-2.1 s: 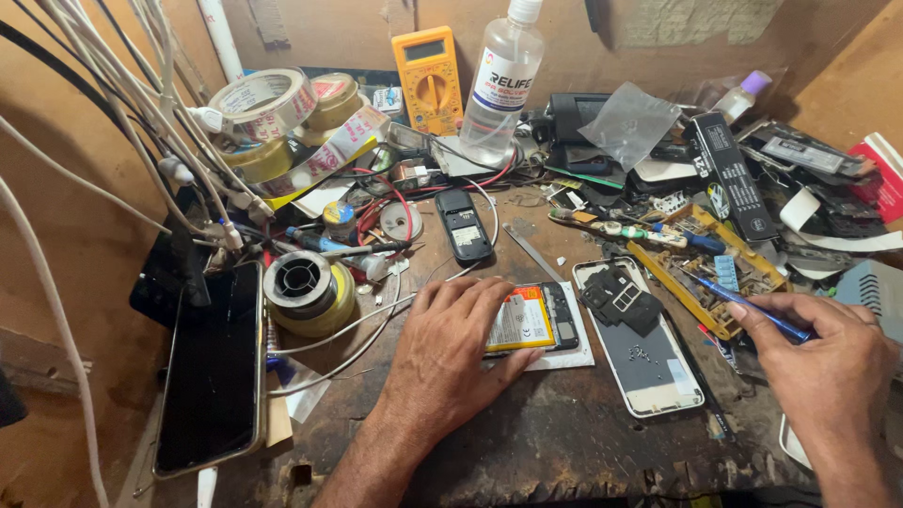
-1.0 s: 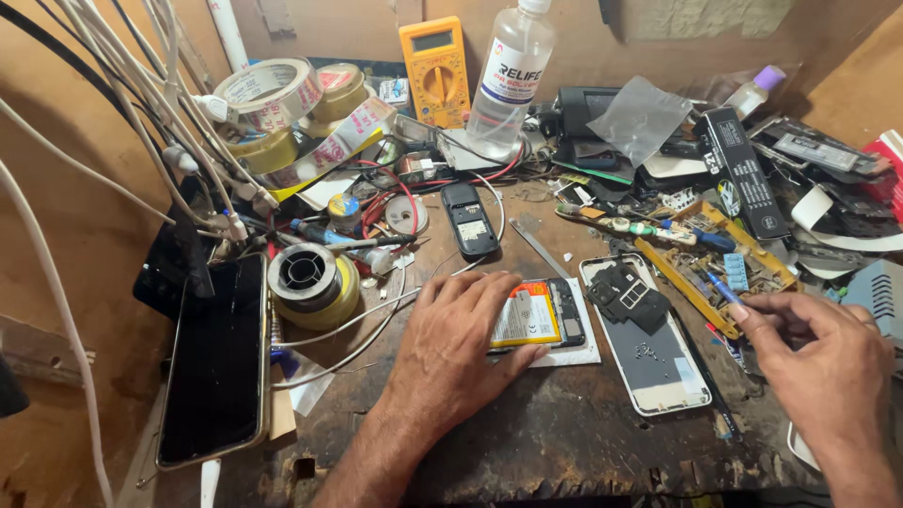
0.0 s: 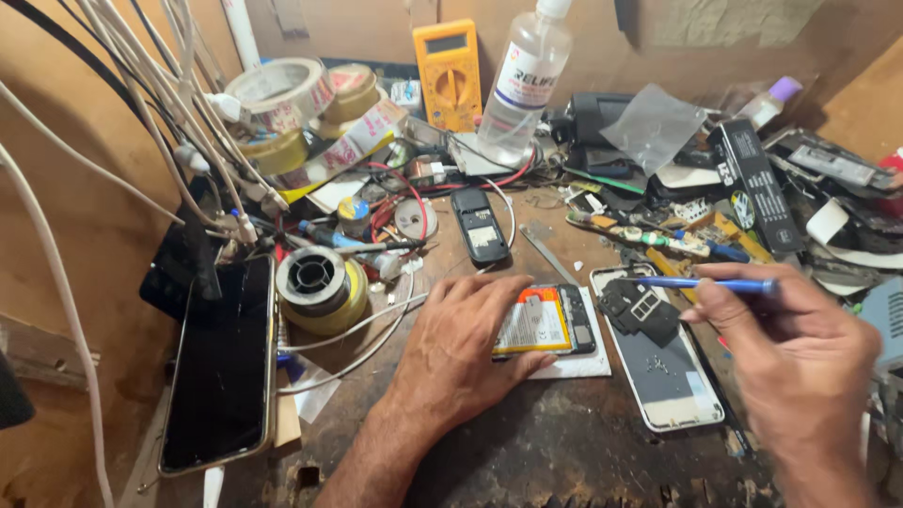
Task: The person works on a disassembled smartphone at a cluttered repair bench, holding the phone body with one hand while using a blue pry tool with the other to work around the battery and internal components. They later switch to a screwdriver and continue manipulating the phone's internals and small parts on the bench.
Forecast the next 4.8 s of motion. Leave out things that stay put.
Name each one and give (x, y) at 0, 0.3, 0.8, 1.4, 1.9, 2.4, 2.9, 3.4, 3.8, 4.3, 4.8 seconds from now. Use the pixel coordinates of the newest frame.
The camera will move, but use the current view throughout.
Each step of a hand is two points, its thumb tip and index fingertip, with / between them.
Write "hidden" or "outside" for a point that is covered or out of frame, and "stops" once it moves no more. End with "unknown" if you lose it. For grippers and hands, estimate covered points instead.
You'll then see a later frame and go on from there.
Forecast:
blue precision screwdriver: (708, 284) (665, 280) (643, 282) (627, 282) (618, 272) (618, 268) (617, 267) (762, 275) (705, 372) (682, 368) (701, 366)
left hand: (544, 365)/(524, 280) (542, 369)/(524, 284) (542, 373)/(524, 287) (542, 372)/(524, 287) (541, 373)/(523, 288) (541, 368)/(523, 285) (537, 367)/(523, 284) (540, 367)/(524, 285) (542, 369)/(521, 286) (543, 370)/(523, 284) (542, 389)/(534, 283)
right hand: (706, 288)/(709, 272) (667, 273)/(660, 268) (630, 285)/(673, 240) (608, 282)/(641, 253) (601, 283)/(611, 258) (591, 277)/(616, 262) (598, 270)/(618, 254) (746, 275)/(761, 257) (660, 371)/(673, 370) (641, 366)/(660, 362) (657, 365)/(677, 356)

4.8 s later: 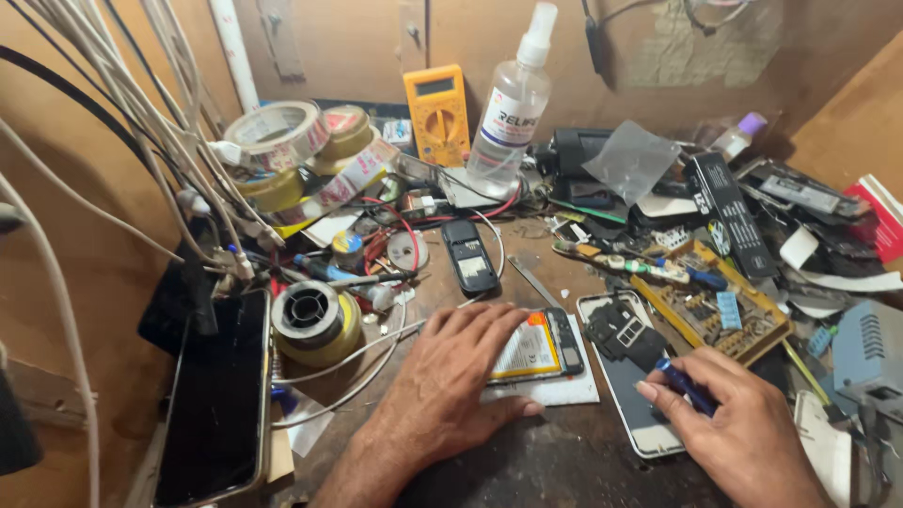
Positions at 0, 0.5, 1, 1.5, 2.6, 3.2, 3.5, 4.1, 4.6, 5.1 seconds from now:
blue precision screwdriver: (689, 388) (676, 383) (673, 383) (695, 380) (668, 343) (684, 354) (662, 347) (668, 338) (598, 311) (598, 316)
white phone back cover with black plate and screws: (634, 373) (634, 373) (634, 373) (637, 372) (635, 326) (604, 299) stops
opened smartphone with orange battery: (519, 349) (508, 329) (511, 331) (496, 331) stops
left hand: (534, 415)/(523, 309) (527, 371)/(494, 280) (531, 385)/(500, 281) (536, 379)/(514, 283) (535, 392)/(522, 290) (542, 387)/(530, 276) (538, 385)/(519, 274) (542, 296)/(545, 285) (551, 305)/(566, 298) (555, 294)/(558, 292)
right hand: (647, 388)/(666, 378) (632, 382)/(653, 370) (632, 378)/(659, 368) (619, 409)/(698, 374) (613, 362)/(668, 335) (654, 357)/(667, 349) (624, 352)/(655, 355) (642, 331)/(653, 343) (570, 307)/(580, 303) (573, 306)/(574, 301)

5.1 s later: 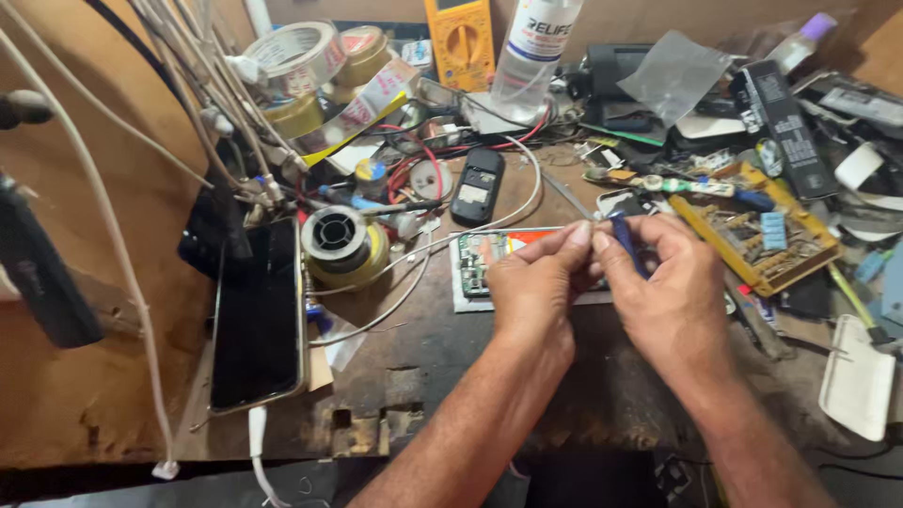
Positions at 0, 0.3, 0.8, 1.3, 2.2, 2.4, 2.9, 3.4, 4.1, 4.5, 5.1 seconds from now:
blue precision screwdriver: (628, 247) (622, 259) (662, 244) (654, 263) (636, 267) (635, 264) (639, 258) (629, 237) (602, 225) (592, 223) (623, 219)
left hand: (583, 228)/(586, 226) (579, 228)/(582, 226) (576, 243)/(570, 239) (577, 250)/(546, 246) (585, 246)/(534, 248) (587, 246)/(536, 247) (576, 246)/(540, 239) (573, 294)/(542, 219) (576, 307)/(542, 225) stops
right hand: (601, 237)/(603, 233) (599, 254)/(603, 235) (638, 256)/(623, 237) (616, 261)/(620, 261) (604, 259)/(625, 248) (605, 259)/(624, 249) (612, 255)/(628, 257) (611, 240)/(625, 232) (598, 233)/(606, 222) (598, 239)/(612, 233) (607, 223)/(615, 211)

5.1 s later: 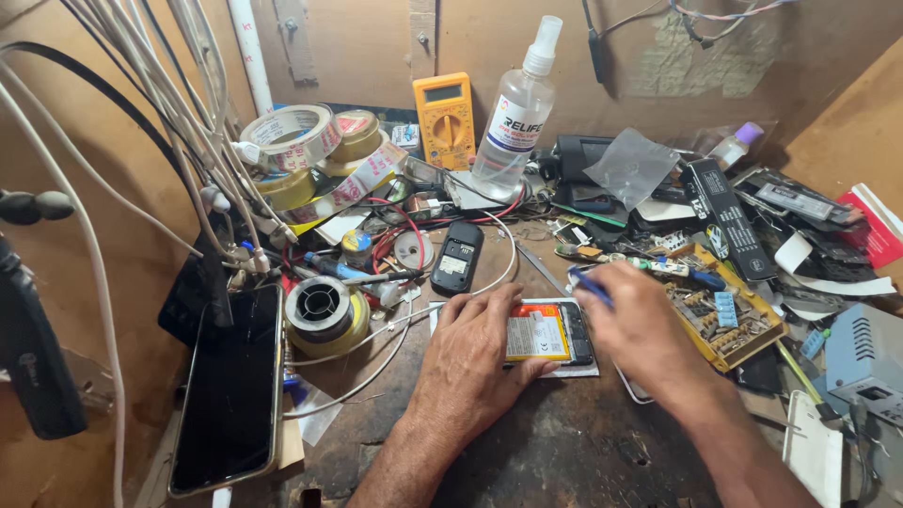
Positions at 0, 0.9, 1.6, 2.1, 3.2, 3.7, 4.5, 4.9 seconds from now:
blue precision screwdriver: (593, 288) (618, 276) (603, 281) (605, 282) (592, 264) stops
left hand: (552, 372)/(517, 290) (572, 392)/(562, 329) (572, 392)/(564, 327) (571, 392)/(563, 328) (555, 379)/(527, 294) (544, 369)/(521, 292) stops
right hand: (578, 292)/(585, 280) (613, 272)/(635, 246) (601, 276)/(619, 248) (601, 278)/(619, 250) (578, 262)/(595, 248) (576, 267)/(598, 252) (572, 270)/(587, 250) (567, 267)/(585, 251)

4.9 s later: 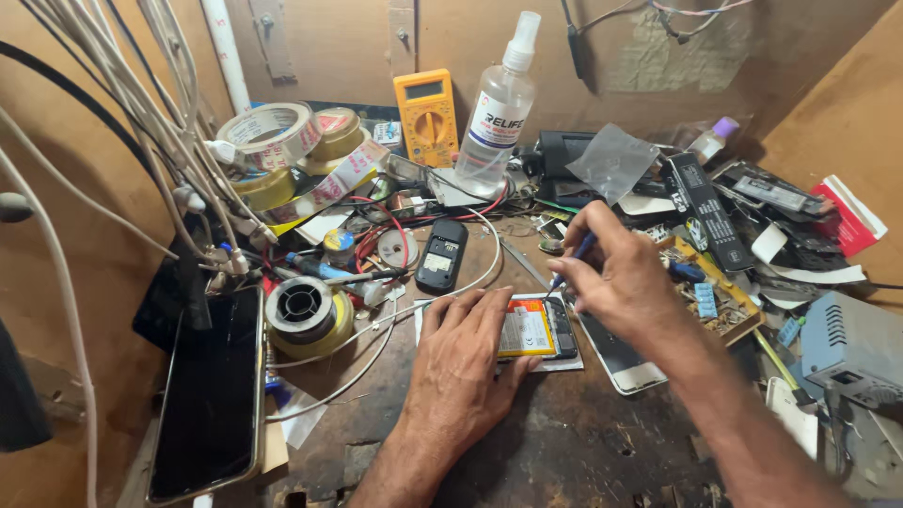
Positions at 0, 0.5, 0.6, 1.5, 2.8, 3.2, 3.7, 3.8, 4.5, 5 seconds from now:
blue precision screwdriver: (571, 261) (576, 263) (574, 263) (665, 317) (636, 329) (636, 328) (624, 318) (605, 317) (586, 316) (592, 303)
left hand: (531, 367)/(505, 289) (531, 367)/(505, 289) (530, 368)/(504, 289) (536, 360)/(511, 282) (533, 362)/(510, 291) (532, 360)/(506, 289) (535, 322)/(531, 303) (537, 308)/(545, 296) (529, 315)/(517, 304) (535, 306)/(521, 304)
right hand: (551, 262)/(569, 246) (557, 264)/(582, 249) (549, 264)/(577, 242) (643, 326)/(647, 327) (611, 326)/(627, 322) (613, 324)/(630, 324) (597, 316)/(599, 321) (579, 321)/(582, 326) (549, 314)/(553, 310) (562, 309)/(571, 306)

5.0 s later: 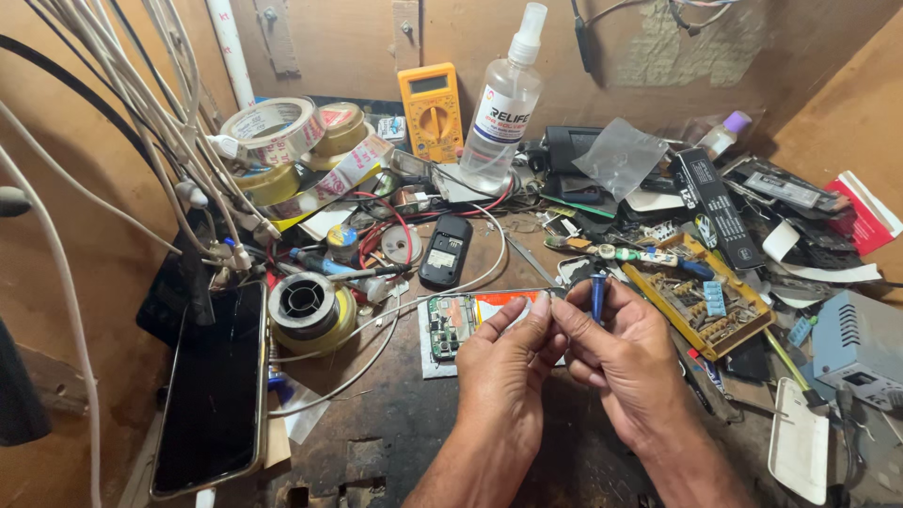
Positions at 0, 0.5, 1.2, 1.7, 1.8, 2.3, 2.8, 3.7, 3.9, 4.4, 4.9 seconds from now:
blue precision screwdriver: (598, 301) (634, 308) (637, 303) (631, 310) (629, 311) (626, 312) (621, 306) (630, 309) (629, 309) (666, 300) (610, 319)
left hand: (540, 303)/(526, 301) (539, 302)/(506, 306) (536, 296)/(503, 298) (535, 297)/(505, 300) (534, 300)/(503, 300) (534, 299)/(504, 301) (532, 306)/(502, 303) (530, 310)/(511, 304) stops
right hand: (567, 307)/(577, 304) (627, 283)/(605, 281) (648, 302)/(678, 266) (636, 308)/(661, 277) (633, 308)/(657, 277) (626, 306)/(652, 283) (607, 306)/(635, 271) (623, 299)/(653, 282) (624, 299)/(654, 282) (651, 288)/(674, 258) (567, 320)/(582, 311)

